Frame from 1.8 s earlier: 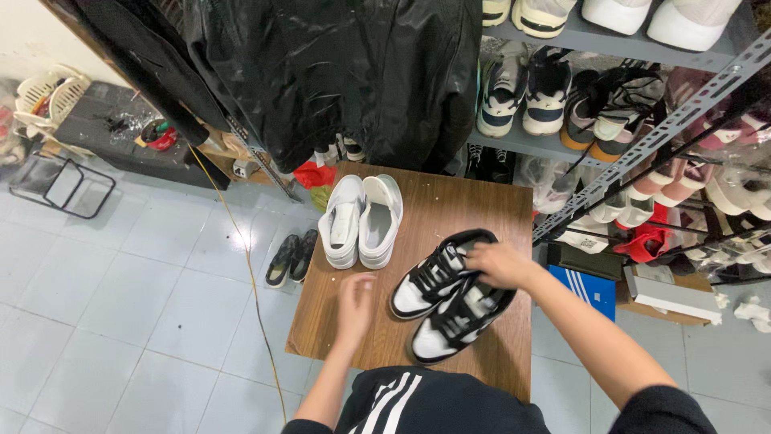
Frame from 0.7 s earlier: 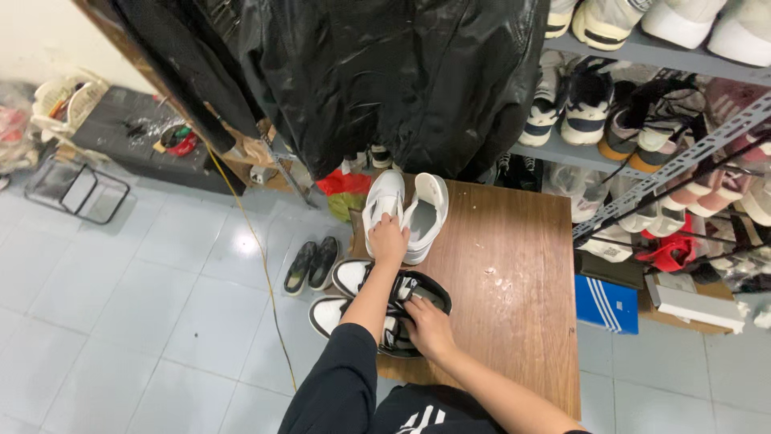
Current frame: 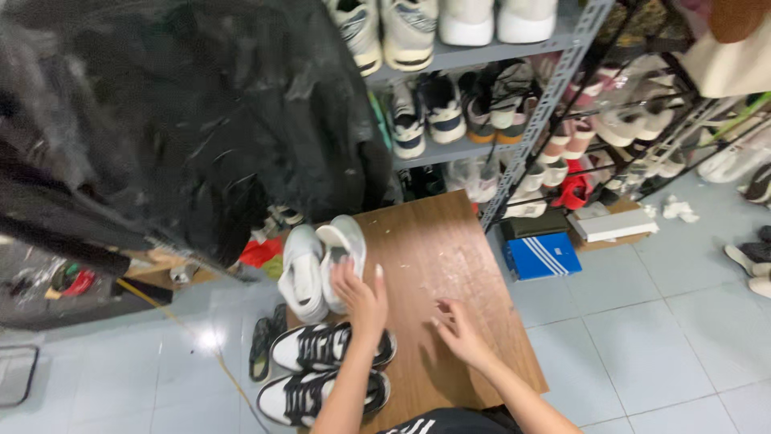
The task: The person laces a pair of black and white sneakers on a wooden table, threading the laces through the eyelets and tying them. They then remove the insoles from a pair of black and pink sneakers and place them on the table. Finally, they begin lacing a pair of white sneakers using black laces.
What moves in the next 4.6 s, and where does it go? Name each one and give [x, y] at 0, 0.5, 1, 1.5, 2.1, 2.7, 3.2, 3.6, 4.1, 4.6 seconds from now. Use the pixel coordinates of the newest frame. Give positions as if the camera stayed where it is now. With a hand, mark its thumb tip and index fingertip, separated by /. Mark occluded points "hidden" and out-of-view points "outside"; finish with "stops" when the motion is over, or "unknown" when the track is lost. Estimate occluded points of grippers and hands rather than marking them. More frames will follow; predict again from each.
black and pink sneaker: [478, 108] [478, 108] [475, 194] [486, 193] [537, 208] [541, 267] [535, 277] stops
black and pink sneaker: [512, 116] [512, 116] [530, 202] [546, 210] [649, 199] [596, 301] [563, 313] [563, 328] stops
pink patterned insole: [510, 93] [510, 93] [510, 93] [562, 192] outside outside outside hidden outside outside
pink patterned insole: hidden hidden hidden hidden hidden hidden hidden [609, 305] outside outside
black shoelaces: [512, 84] [512, 84] [512, 84] [571, 187] outside outside outside hidden outside outside
left hand: [379, 275]/[349, 262] [447, 256]/[436, 234] [457, 228]/[458, 200] [440, 226]/[460, 203] [471, 262]/[491, 244] [500, 319]/[518, 300] [500, 308]/[516, 290] [576, 332]/[600, 306] [611, 322]/[601, 300] [528, 215]/[524, 247]
right hand: [437, 324]/[439, 303] [475, 266]/[478, 251] [462, 241]/[481, 210] [479, 232]/[484, 222] [531, 283]/[534, 273] [528, 343]/[538, 340] [534, 352]/[539, 333] [615, 314]/[663, 283] [761, 253]/[764, 234] outside

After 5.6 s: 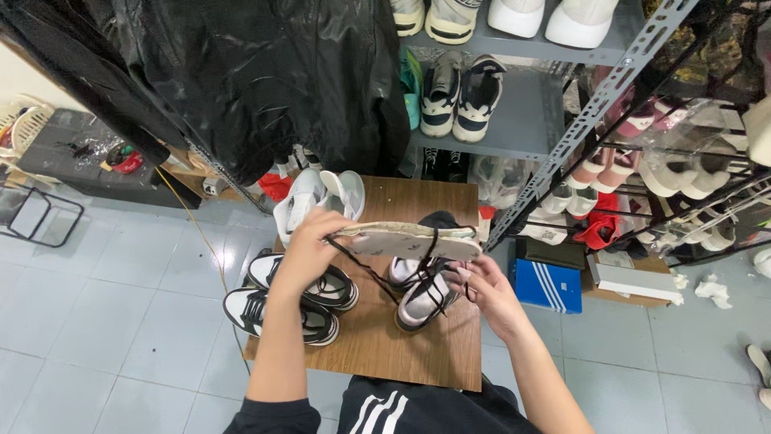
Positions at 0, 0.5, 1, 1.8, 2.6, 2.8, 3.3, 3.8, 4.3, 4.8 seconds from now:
black and pink sneaker: [416, 259] [416, 259] [416, 259] [416, 259] [416, 259] [416, 259] [416, 259] [416, 259] [416, 259] [396, 249]
black and pink sneaker: [430, 295] [430, 295] [430, 295] [430, 295] [430, 295] [430, 295] [430, 295] [430, 295] [430, 295] [441, 275]
pink patterned insole: [407, 245] [398, 287] [496, 223] [579, 253] [549, 299] [533, 306] [505, 292] [471, 294] [446, 306] [483, 285]
pink patterned insole: [407, 230] [400, 268] [491, 207] [571, 238] hidden hidden hidden hidden [456, 311] [480, 285]
black shoelaces: [416, 268] [365, 300] [411, 281] [430, 276] [302, 102] [289, 60] [295, 53] [317, 64] [328, 183] [330, 184]
left hand: [354, 239]/[358, 225] [398, 269]/[398, 250] [410, 306]/[413, 262] [402, 268]/[407, 257] [317, 81]/[335, 89] [291, 44]/[321, 58] [321, 46]/[345, 52] [344, 50]/[362, 53] [380, 251]/[377, 234] [396, 284]/[388, 282]
right hand: [468, 273]/[466, 256] [404, 290]/[401, 265] [491, 235]/[496, 219] [578, 263]/[581, 243] [562, 306]/[561, 290] [545, 315]/[546, 298] [512, 299]/[517, 283] [476, 288]/[463, 273] [429, 307]/[461, 295] [472, 298]/[491, 281]

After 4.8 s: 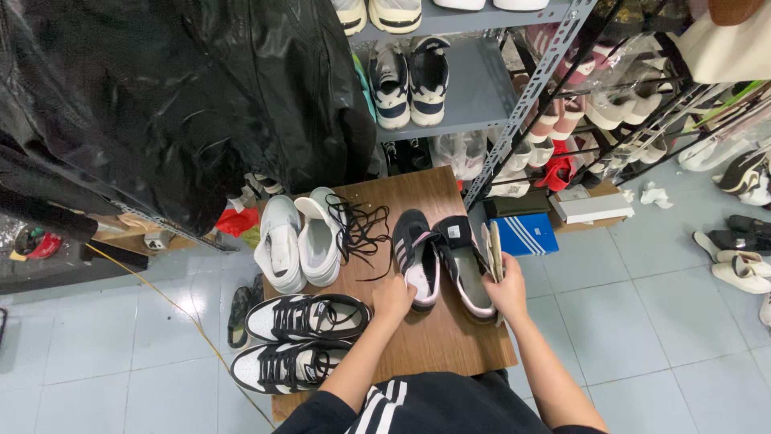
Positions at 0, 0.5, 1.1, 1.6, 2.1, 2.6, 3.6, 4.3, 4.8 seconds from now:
black and pink sneaker: [416, 257] [405, 239] [405, 239] [405, 239] [405, 239] [405, 239] [421, 263] [415, 262] [409, 259]
black and pink sneaker: [466, 268] [457, 242] stops
pink patterned insole: [495, 259] [475, 249] [430, 268] [434, 278] [456, 278] [489, 265] [463, 286] [430, 284] [432, 280]
pink patterned insole: [488, 259] [468, 249] [441, 251] [420, 252] [422, 285] [395, 257] [365, 262] stops
left hand: [410, 284]/[401, 285] [450, 283]/[450, 257] [400, 252]/[444, 248] [411, 262]/[436, 259] [418, 263]/[434, 262] [391, 255]/[389, 249] [430, 299]/[408, 285] [407, 278]/[397, 259] [414, 280]/[403, 261]
right hand: [489, 275]/[501, 253] [453, 279]/[487, 238] [421, 294]/[453, 241] [420, 291]/[448, 261] [450, 282]/[454, 263] [491, 267]/[495, 251] [459, 294]/[463, 273] [445, 311]/[454, 287] [438, 311]/[452, 278]

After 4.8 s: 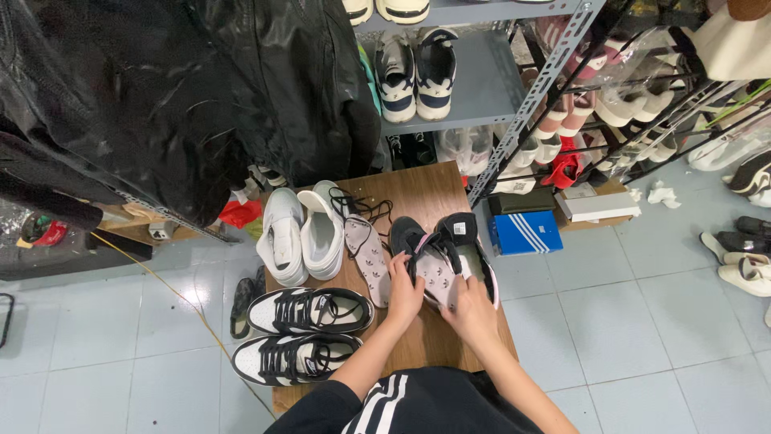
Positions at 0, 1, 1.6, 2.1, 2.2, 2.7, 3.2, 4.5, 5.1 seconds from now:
black and pink sneaker: [417, 258] [420, 252] [425, 259] [426, 258] [427, 258] [426, 260] [428, 259] [434, 259] [434, 259]
black and pink sneaker: [467, 257] [467, 257] [467, 257] [467, 257] [467, 257] [467, 257] [467, 257] [467, 257] [512, 260]
pink patterned insole: [437, 277] [431, 261] [436, 276] [436, 274] [436, 274] [435, 277] [454, 292] stops
pink patterned insole: [369, 259] [369, 259] [369, 259] [369, 259] [369, 259] [369, 259] [363, 245] [512, 268] [501, 283]
left hand: [418, 277]/[407, 257] [417, 274]/[410, 255] [422, 275]/[413, 256] [421, 276]/[413, 256] [421, 277]/[413, 255] [422, 271]/[414, 255] [396, 262]/[382, 253] [449, 272]/[449, 253] [468, 265]/[466, 260]
right hand: [443, 308]/[458, 275] [425, 271]/[431, 268] [447, 310]/[443, 296] [446, 315]/[443, 301] [446, 319]/[445, 309] [440, 319]/[444, 311] [433, 309]/[436, 302] [503, 276]/[489, 270] [504, 310]/[519, 290]

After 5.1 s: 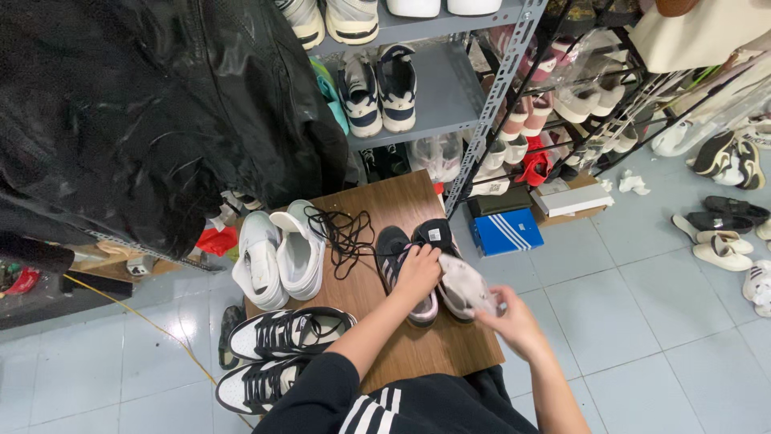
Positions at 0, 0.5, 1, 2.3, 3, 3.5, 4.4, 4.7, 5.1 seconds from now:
pink patterned insole: [466, 286] [454, 283] stops
left hand: [440, 271]/[437, 267] [438, 274]/[456, 252] [436, 274]/[455, 252] [436, 271]/[432, 269] [437, 268]/[435, 264] [439, 265]/[440, 257] stops
right hand: [475, 312]/[489, 290] [451, 316]/[475, 291] [456, 311]/[471, 303] [451, 299]/[455, 303] [458, 301]/[450, 293] [462, 302]/[466, 308] [457, 309]/[454, 305] [459, 307]/[456, 303] [453, 302]/[458, 304]

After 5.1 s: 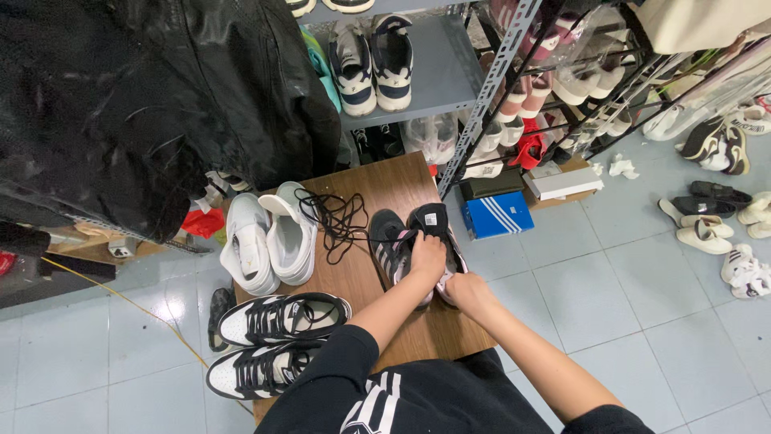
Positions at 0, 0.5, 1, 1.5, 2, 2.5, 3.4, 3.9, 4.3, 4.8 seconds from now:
black and pink sneaker: [394, 253] [394, 253] [394, 253] [394, 253] [394, 253] [400, 260] [427, 294] [420, 281] [418, 270] [418, 269]
black and pink sneaker: [440, 248] [441, 252] [435, 249] [437, 254] [443, 246] [435, 245] [422, 245] [382, 256] stops
pink patterned insole: [448, 270] [450, 281] [448, 282] [420, 265] [383, 241] stops
black shoelaces: [339, 219] [339, 219] [339, 219] [339, 219] [339, 219] [339, 219] [342, 223] [264, 222] [288, 248] [328, 273]
left hand: [440, 255]/[439, 247] [446, 256]/[439, 253] [445, 256]/[442, 256] [450, 256]/[444, 253] [436, 241]/[437, 225] [397, 265]/[395, 239] [349, 249]/[338, 228] [232, 216]/[239, 203] [316, 247]/[314, 243] [375, 261]/[363, 266]
right hand: [452, 291]/[456, 293] [479, 265]/[473, 261] [458, 284]/[469, 277] [457, 282]/[466, 272] [432, 279]/[441, 281] [422, 262]/[430, 262] [452, 263]/[440, 254] [418, 253]/[407, 254] [440, 237]/[447, 213] [410, 295]/[439, 258]

